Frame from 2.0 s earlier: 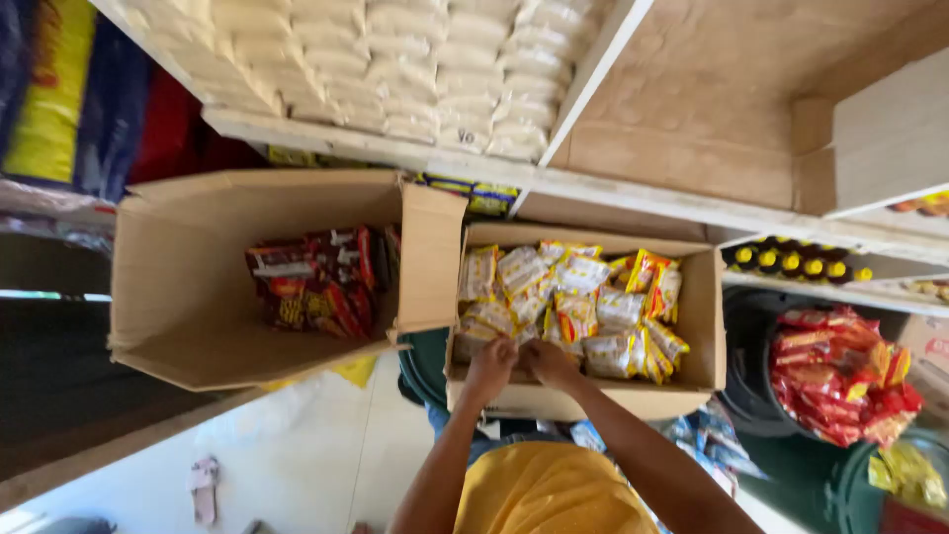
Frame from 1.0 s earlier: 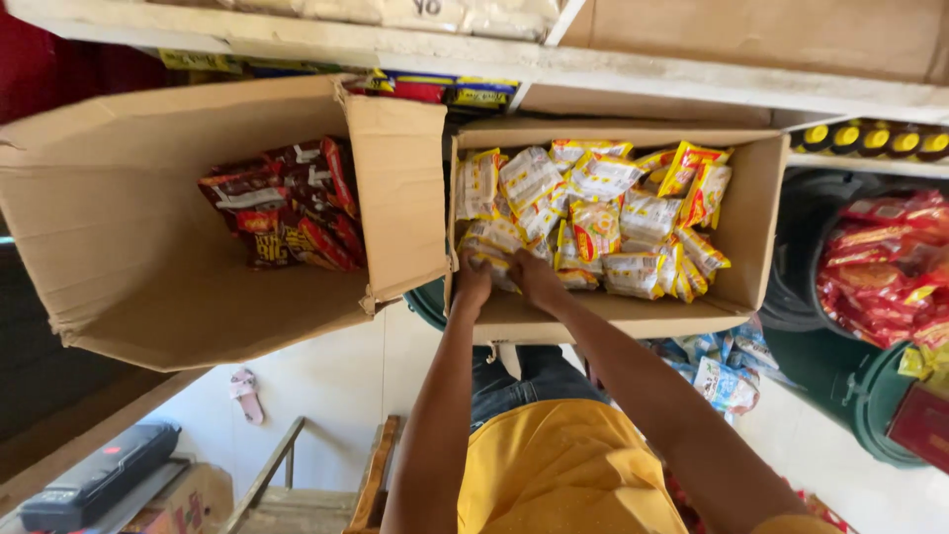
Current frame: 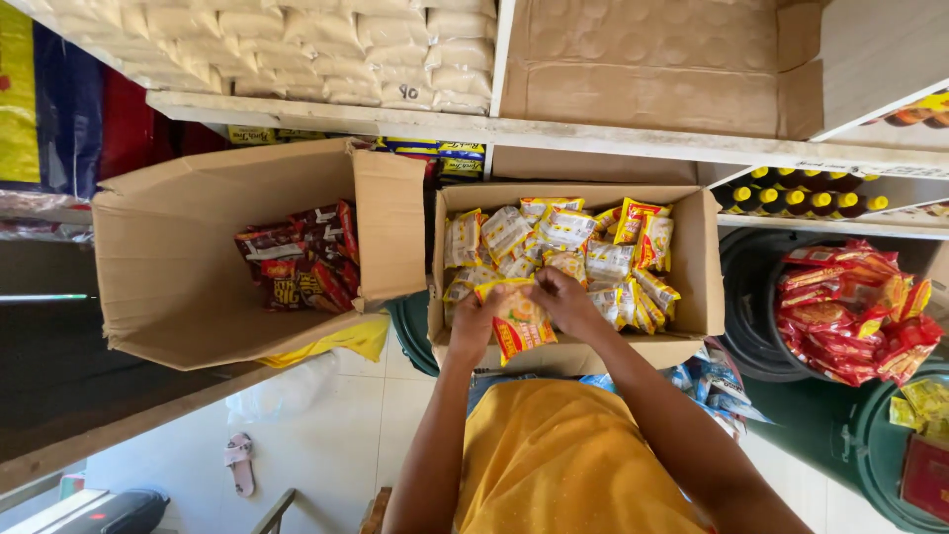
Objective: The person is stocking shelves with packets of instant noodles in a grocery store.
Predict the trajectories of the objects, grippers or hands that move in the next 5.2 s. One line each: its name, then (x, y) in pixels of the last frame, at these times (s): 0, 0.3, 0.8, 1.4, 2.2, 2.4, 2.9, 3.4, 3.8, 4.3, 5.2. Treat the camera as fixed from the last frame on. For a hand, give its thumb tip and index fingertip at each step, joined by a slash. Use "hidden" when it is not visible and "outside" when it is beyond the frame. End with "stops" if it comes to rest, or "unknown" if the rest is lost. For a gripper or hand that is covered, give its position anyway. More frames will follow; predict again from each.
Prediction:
yellow Payless instant noodle packet: (517, 317) (521, 320) (523, 319) (521, 302) (528, 305) (528, 305) (531, 297) (529, 272) (595, 242) (786, 168) outside
left hand: (505, 293)/(512, 294) (505, 292)/(511, 301) (495, 283)/(498, 290) (477, 294)/(484, 297) (521, 306)/(523, 298) (523, 305)/(524, 296) (510, 303)/(515, 293) (505, 285)/(506, 271) (563, 264)/(560, 237) (719, 196)/(721, 157) outside
right hand: (524, 294)/(532, 292) (525, 291)/(539, 296) (535, 279)/(540, 283) (551, 275)/(552, 288) (569, 266)/(566, 281) (566, 263)/(570, 279) (558, 286)/(552, 296) (558, 324)/(557, 295) (602, 296)/(606, 267) (773, 245)/(811, 216) outside

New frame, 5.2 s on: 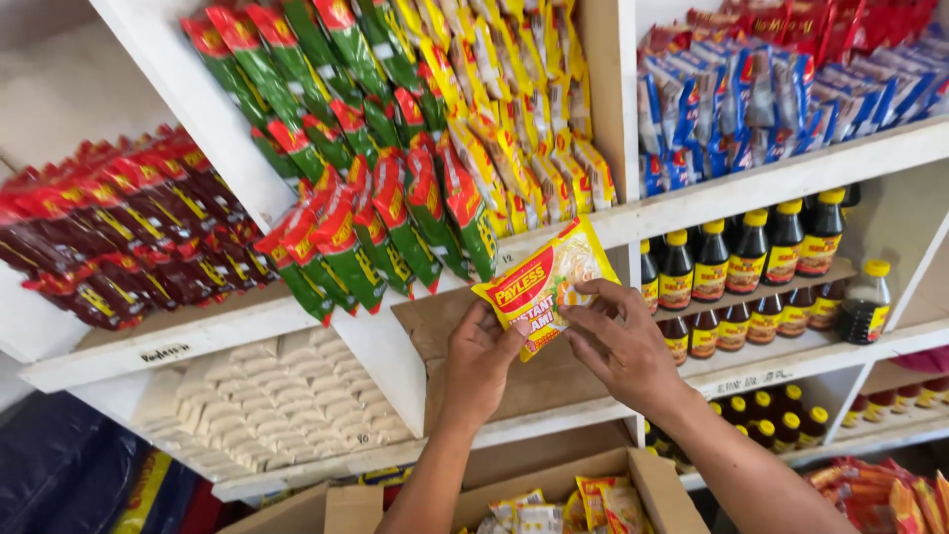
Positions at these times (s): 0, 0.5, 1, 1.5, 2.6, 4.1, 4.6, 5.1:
yellow Payless instant noodle packet: (546, 286) (547, 189) (545, 111) (532, 107) (521, 140) (506, 169) (506, 169) hidden
left hand: (523, 322)/(513, 286) (546, 241)/(528, 213) (539, 167)/(525, 133) (539, 101)/(517, 85) (509, 148)/(505, 112) unknown
right hand: (571, 337)/(567, 311) (574, 241)/(571, 208) (551, 176)/(558, 133) (537, 149)/(540, 119) (527, 164)/(524, 140) unknown

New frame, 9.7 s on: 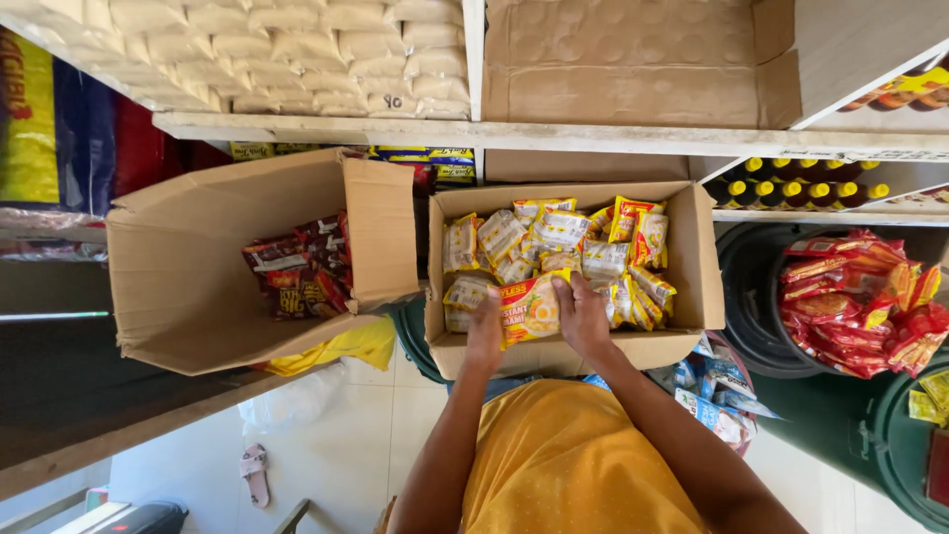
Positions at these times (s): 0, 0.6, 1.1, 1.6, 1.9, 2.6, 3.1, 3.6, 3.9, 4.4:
yellow Payless instant noodle packet: (532, 307) (538, 298) (536, 272) (610, 197) (712, 143) outside hidden hidden hidden hidden
left hand: (492, 291)/(508, 298) (521, 302)/(526, 297) (517, 288)/(519, 275) (575, 226)/(574, 195) (646, 184)/(644, 139) outside unknown
right hand: (555, 280)/(564, 289) (573, 259)/(577, 275) (547, 315)/(544, 286) (614, 252)/(624, 221) (705, 217)/(730, 177) outside unknown

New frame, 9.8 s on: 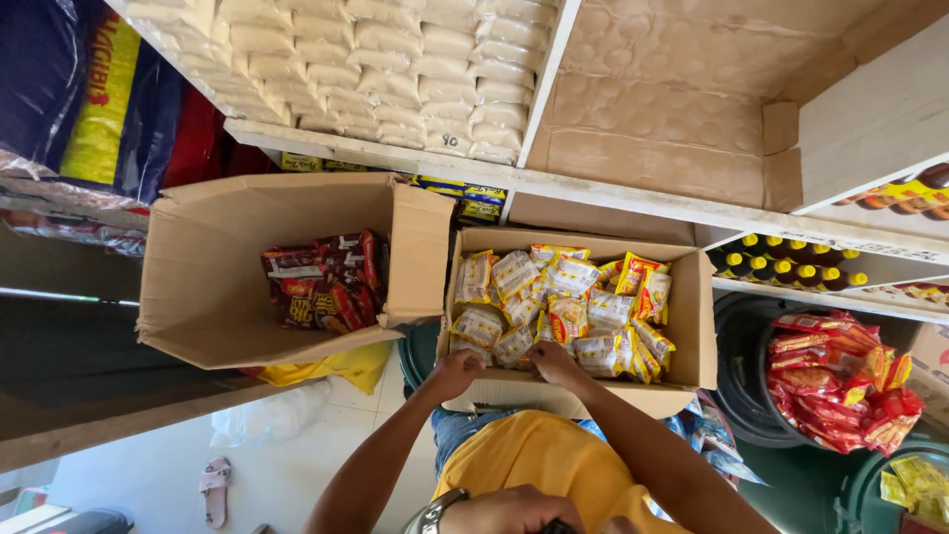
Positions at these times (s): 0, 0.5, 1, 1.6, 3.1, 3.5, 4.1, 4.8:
yellow Payless instant noodle packet: hidden hidden hidden hidden (534, 358) (535, 368) (535, 346) (544, 310)
left hand: (481, 367)/(480, 362) (478, 367)/(479, 363) (479, 366)/(477, 362) (481, 363)/(477, 360) (523, 357)/(520, 352) (519, 369)/(519, 369) (509, 346)/(506, 348) (523, 292)/(526, 298)
right hand: (527, 353)/(527, 359) (528, 353)/(527, 356) (526, 351)/(525, 356) (528, 351)/(526, 355) (548, 352)/(543, 346) (545, 354)/(545, 354) (555, 356)/(559, 351) (565, 315)/(565, 308)

